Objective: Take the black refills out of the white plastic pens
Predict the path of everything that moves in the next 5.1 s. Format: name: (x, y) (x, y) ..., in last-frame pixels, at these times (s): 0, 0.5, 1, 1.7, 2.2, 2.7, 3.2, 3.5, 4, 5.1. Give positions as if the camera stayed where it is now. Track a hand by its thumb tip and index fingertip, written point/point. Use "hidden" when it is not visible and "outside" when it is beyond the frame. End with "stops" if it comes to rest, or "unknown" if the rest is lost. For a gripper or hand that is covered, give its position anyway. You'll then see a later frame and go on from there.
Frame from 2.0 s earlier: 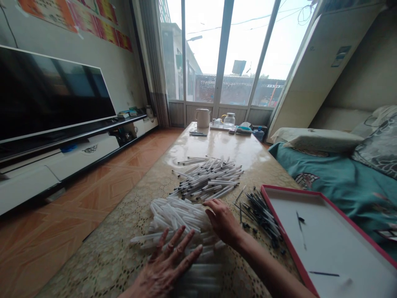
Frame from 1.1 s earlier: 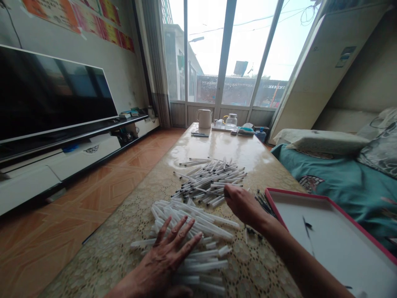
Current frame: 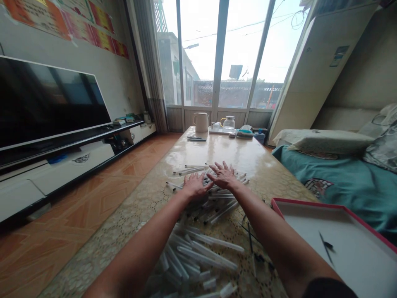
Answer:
pile of white pens with black ends: (210, 185) (216, 194) (219, 207) (217, 217) stops
white plastic pen: hidden hidden hidden (221, 231) outside outside (252, 290) (249, 281) outside (206, 277)
left hand: (213, 185)/(205, 174) (217, 198)/(216, 188) (213, 221)/(217, 206) (197, 237)/(202, 211) outside outside (170, 259)/(170, 253) (164, 253)/(166, 234) (211, 297)/(213, 286) (193, 277)/(192, 269)
right hand: (208, 175)/(211, 166) (218, 189)/(220, 181) (226, 214)/(225, 197) (241, 240)/(237, 240) outside outside outside (253, 297)/outside outside (239, 287)/outside

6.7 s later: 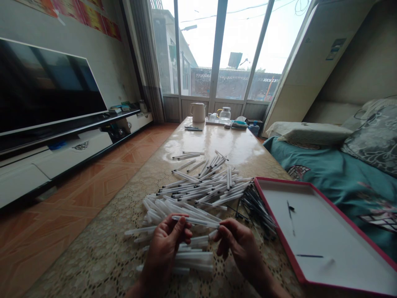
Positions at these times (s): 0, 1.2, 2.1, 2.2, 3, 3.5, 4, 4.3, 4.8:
white plastic pen: (197, 221) (184, 215) (190, 229) hidden hidden hidden hidden hidden hidden
black pen refill: hidden (220, 218) (236, 212) hidden hidden hidden hidden hidden hidden
white plastic pen: hidden hidden hidden (225, 208) (201, 233) (205, 244) (202, 234) (205, 241) (220, 226)
left hand: (188, 219)/(187, 218) (177, 213)/(175, 212) (190, 232)/(193, 228) (191, 235)/(194, 232) (197, 237)/(200, 221) (200, 239)/(200, 247) (194, 223)/(196, 232) (200, 234)/(202, 239) (179, 214)/(181, 218)
right hand: (221, 228)/(218, 235) (232, 214)/(234, 223) (235, 212)/(231, 208) (230, 214)/(223, 208) (210, 240)/(207, 245) (210, 249)/(216, 263) (209, 240)/(212, 248) (209, 243)/(213, 265) (223, 231)/(227, 241)

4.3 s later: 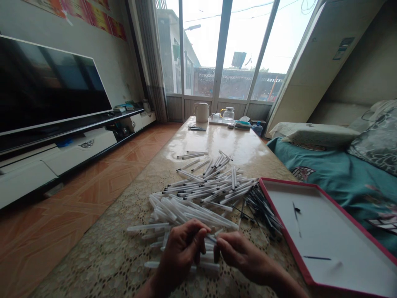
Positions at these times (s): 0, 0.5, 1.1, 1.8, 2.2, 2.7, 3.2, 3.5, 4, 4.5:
white plastic pen: (212, 238) (226, 224) (221, 219) (204, 221) (203, 220) (203, 220) (203, 220) (203, 220) (204, 221) (205, 223)
left hand: (207, 231)/(208, 237) (186, 211)/(188, 216) (192, 217)/(190, 207) (200, 219)/(200, 217) (199, 219)/(200, 217) (200, 219)/(200, 217) (199, 219)/(200, 218) (199, 219)/(200, 217) (200, 220)/(201, 217) (202, 222)/(202, 220)
right hand: (216, 241)/(219, 262) (229, 230)/(232, 239) (226, 228)/(220, 231) (228, 224)/(230, 241) (230, 224)/(226, 233) (228, 225)/(228, 235) (226, 227)/(225, 232) (226, 228)/(225, 231) (229, 224)/(225, 237) (229, 224)/(227, 239)

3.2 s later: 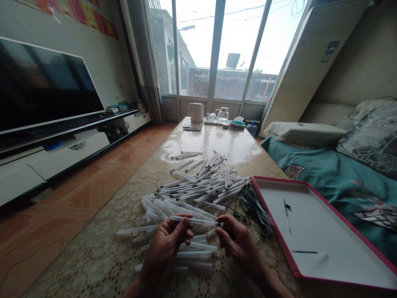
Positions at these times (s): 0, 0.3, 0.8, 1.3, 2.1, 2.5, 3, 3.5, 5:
white plastic pen: (195, 221) (195, 220) (196, 222) (197, 224) (193, 222) (167, 213) (195, 230) hidden hidden
black pen refill: hidden hidden hidden hidden (214, 227) (224, 215) (254, 211) hidden hidden
white plastic pen: hidden hidden hidden hidden hidden hidden hidden (217, 206) (223, 213)
left hand: (190, 220)/(192, 219) (191, 220)/(192, 218) (191, 221)/(193, 218) (193, 223)/(194, 221) (190, 221)/(191, 219) (168, 210)/(167, 206) (192, 236)/(198, 232) (189, 234)/(195, 233) (189, 231)/(195, 230)
right hand: (218, 227)/(217, 232) (218, 228)/(217, 231) (221, 224)/(218, 237) (221, 224)/(219, 239) (218, 224)/(219, 232) (233, 217)/(234, 224) (261, 205)/(266, 206) (226, 216)/(220, 215) (227, 218)/(228, 226)

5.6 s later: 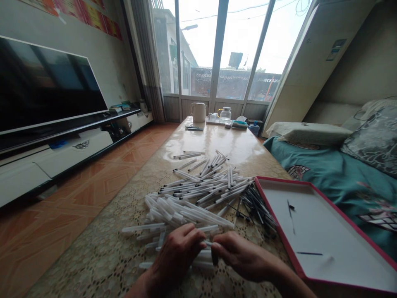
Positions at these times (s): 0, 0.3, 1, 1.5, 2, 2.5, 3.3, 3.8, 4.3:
white plastic pen: (208, 243) (210, 244) (207, 222) (206, 227) (220, 207) (205, 219) (202, 215) stops
left hand: (206, 244)/(203, 246) (206, 248)/(204, 247) (203, 218)/(195, 233) (203, 220)/(194, 235) (189, 201)/(185, 208) (210, 221)/(212, 217) (198, 211)/(196, 214) (198, 212)/(195, 218) (198, 211)/(195, 214)
right hand: (212, 248)/(219, 266) (215, 244)/(224, 271) (212, 228)/(215, 233) (209, 231)/(214, 248) (225, 212)/(225, 219) (213, 226)/(208, 227) (220, 226)/(221, 233) stops

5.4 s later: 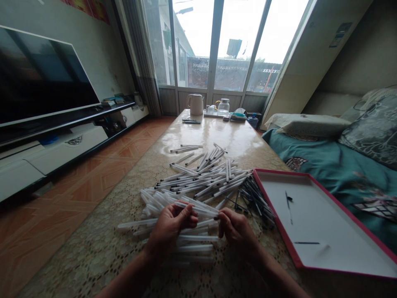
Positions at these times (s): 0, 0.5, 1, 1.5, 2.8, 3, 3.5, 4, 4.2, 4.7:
white plastic pen: (198, 210) (195, 207) (187, 201) (195, 213) hidden hidden hidden hidden hidden hidden
black pen refill: hidden (218, 213) (222, 202) (256, 200) hidden hidden hidden hidden hidden hidden
white plastic pen: hidden hidden hidden hidden (230, 185) (208, 208) (205, 221) (204, 223) (204, 223) (206, 230)
left hand: (195, 207)/(192, 208) (191, 204)/(189, 205) (186, 202)/(185, 199) (191, 216)/(195, 213) (194, 217)/(198, 213) (198, 219)/(201, 202) (199, 220)/(196, 226) (197, 219)/(191, 232) (197, 219)/(191, 234) (203, 227)/(194, 233)
right hand: (219, 215)/(218, 226) (224, 211)/(225, 213) (233, 202)/(232, 207) (269, 189)/(272, 185) (236, 187)/(233, 181) (218, 211)/(216, 212) (212, 224)/(215, 237) (210, 230)/(216, 237) (211, 228)/(217, 235) (210, 232)/(217, 244)

